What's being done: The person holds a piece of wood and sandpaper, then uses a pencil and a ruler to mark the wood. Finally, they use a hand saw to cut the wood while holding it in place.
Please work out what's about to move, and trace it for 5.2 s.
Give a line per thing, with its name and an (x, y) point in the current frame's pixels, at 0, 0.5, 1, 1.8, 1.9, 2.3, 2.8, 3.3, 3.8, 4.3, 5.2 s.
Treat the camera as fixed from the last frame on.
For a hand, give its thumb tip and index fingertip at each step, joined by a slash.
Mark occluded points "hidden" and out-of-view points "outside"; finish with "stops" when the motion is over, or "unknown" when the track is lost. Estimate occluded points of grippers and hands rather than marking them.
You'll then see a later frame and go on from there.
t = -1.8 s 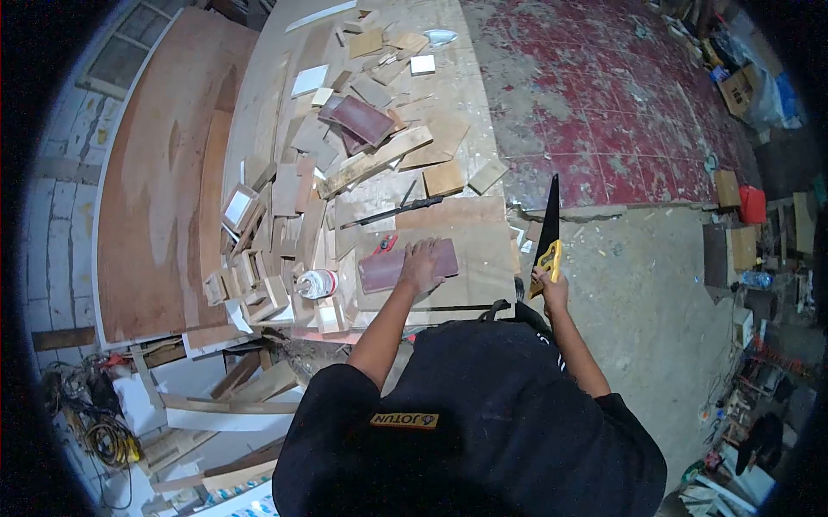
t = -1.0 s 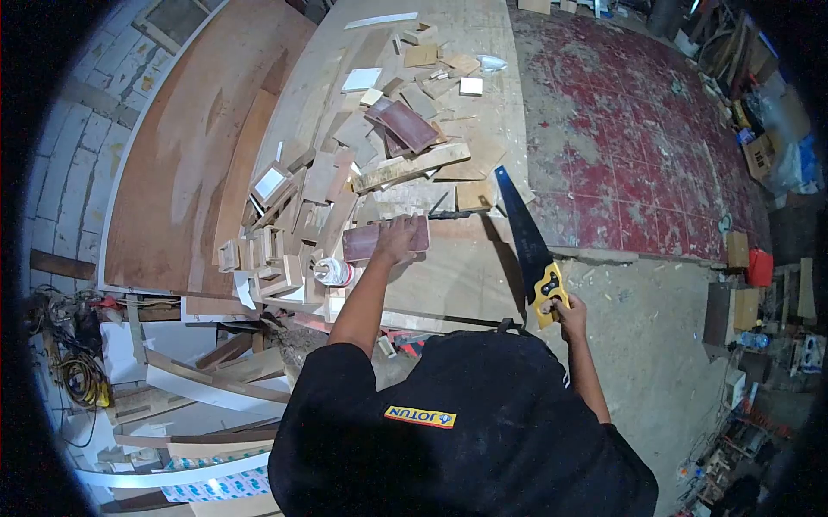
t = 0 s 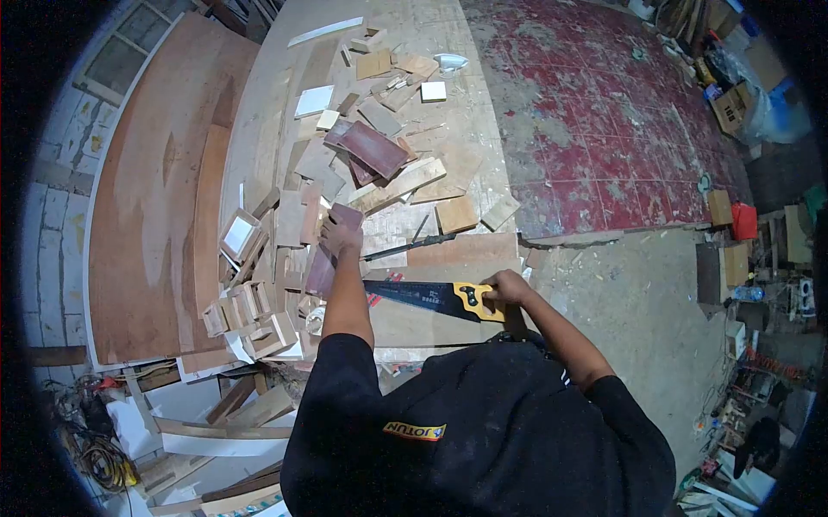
hand saw with yellow handle: (440, 297) (432, 298) (432, 298) (432, 299) (437, 298) (526, 258) (545, 262) (571, 273) (546, 282) (521, 269) (569, 258)
dark pencil: (420, 226) (419, 227) (403, 253) (420, 322) (440, 321) (475, 324) (482, 280) (484, 312) (469, 320) (500, 291) (493, 283)
thin plywood board: (433, 323) (433, 323) (433, 323) (445, 326) (442, 315) (448, 306) (457, 292) (453, 294) (435, 301) stops
small square wood block: hidden hidden hidden hidden hidden hidden (580, 323) (580, 323) (580, 323) (539, 333) (541, 325)
left hand: (360, 229)/(326, 208) (416, 238)/(407, 232) (403, 266)/(399, 264) (432, 337)/(411, 323) (448, 342)/(428, 319) (462, 342)/(464, 317) (464, 304)/(473, 285) (467, 330)/(475, 311) (458, 343)/(459, 314) (498, 327)/(494, 288) (495, 321)/(488, 281)
right hand: (486, 295)/(481, 286) (456, 266)/(450, 248) (440, 249)/(439, 238) (491, 297)/(495, 280) (496, 292)/(499, 279) (555, 292)/(554, 289) (526, 290)/(526, 291) (560, 311)/(558, 305) (539, 300)/(535, 301) (529, 306)/(522, 304) (546, 294)/(548, 292)

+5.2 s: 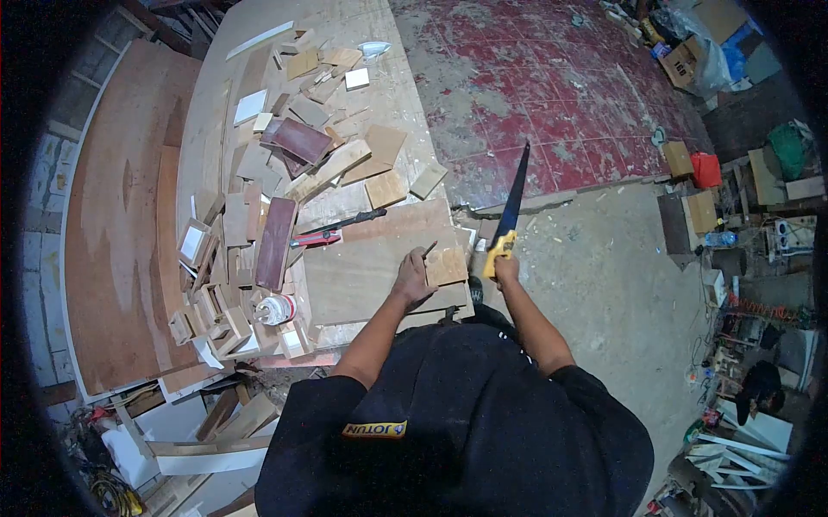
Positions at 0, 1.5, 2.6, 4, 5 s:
hand saw with yellow handle: (510, 217) (448, 268) stops
left hand: (437, 288)/(423, 247) (442, 274)/(422, 262) (444, 273)/(424, 254) (451, 269)/(431, 253) (452, 266)/(429, 250)

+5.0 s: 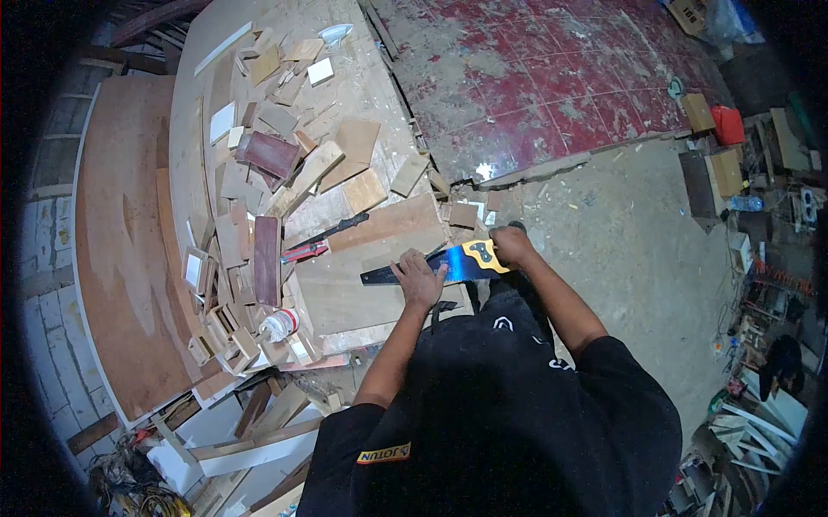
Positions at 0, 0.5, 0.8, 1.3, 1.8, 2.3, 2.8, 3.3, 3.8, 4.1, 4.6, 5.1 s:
dark pencil: (435, 252) (438, 251) (443, 246) (476, 208) (454, 224) (450, 225) (449, 226) (456, 220) (443, 225) (440, 227) (441, 226) (450, 222)
right hand: (496, 248)/(497, 241) (491, 244)/(487, 231) (457, 247)/(454, 240) (470, 222)/(473, 221) (448, 238)/(448, 233) (450, 243)/(448, 237) (448, 245)/(446, 238) (450, 233)/(451, 229) (440, 244)/(439, 239) (439, 245)/(440, 240) (437, 241)/(436, 237) (447, 233)/(447, 229)

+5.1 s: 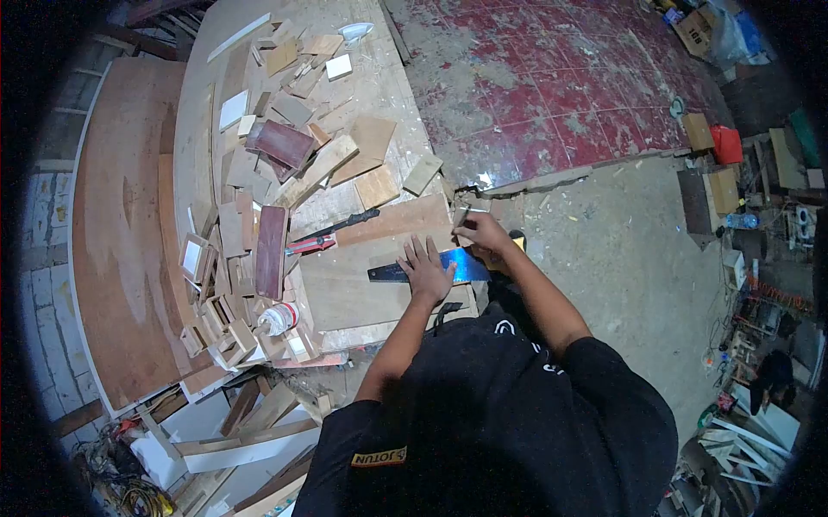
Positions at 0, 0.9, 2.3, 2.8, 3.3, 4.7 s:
hand saw with yellow handle: hidden (502, 248) (438, 291) stops
dark pencil: (461, 222) (537, 270) (464, 332) (467, 336) stops
right hand: (457, 233)/(457, 229) (527, 260)/(524, 267) (461, 319)/(461, 322) (461, 328)/(460, 334) stops

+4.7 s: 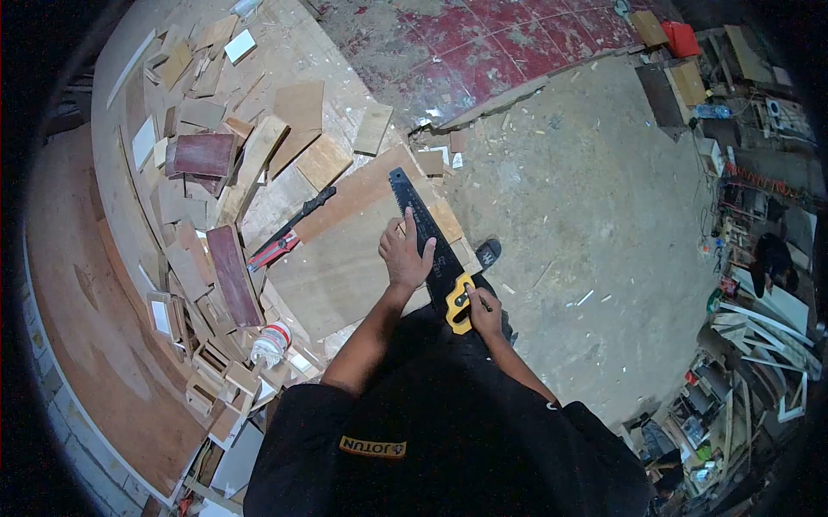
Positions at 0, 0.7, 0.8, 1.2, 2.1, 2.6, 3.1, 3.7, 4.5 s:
dark pencil: (481, 299) (480, 301) (480, 301) (480, 301) (455, 221) (453, 220) (469, 249) (481, 297) (489, 299)
right hand: (472, 289)/(470, 298) (469, 290)/(469, 297) (469, 290)/(470, 297) (470, 290)/(468, 298) (440, 218)/(443, 214) (439, 217)/(442, 213) (456, 246)/(460, 246) (476, 287)/(477, 287) (483, 287)/(481, 286)

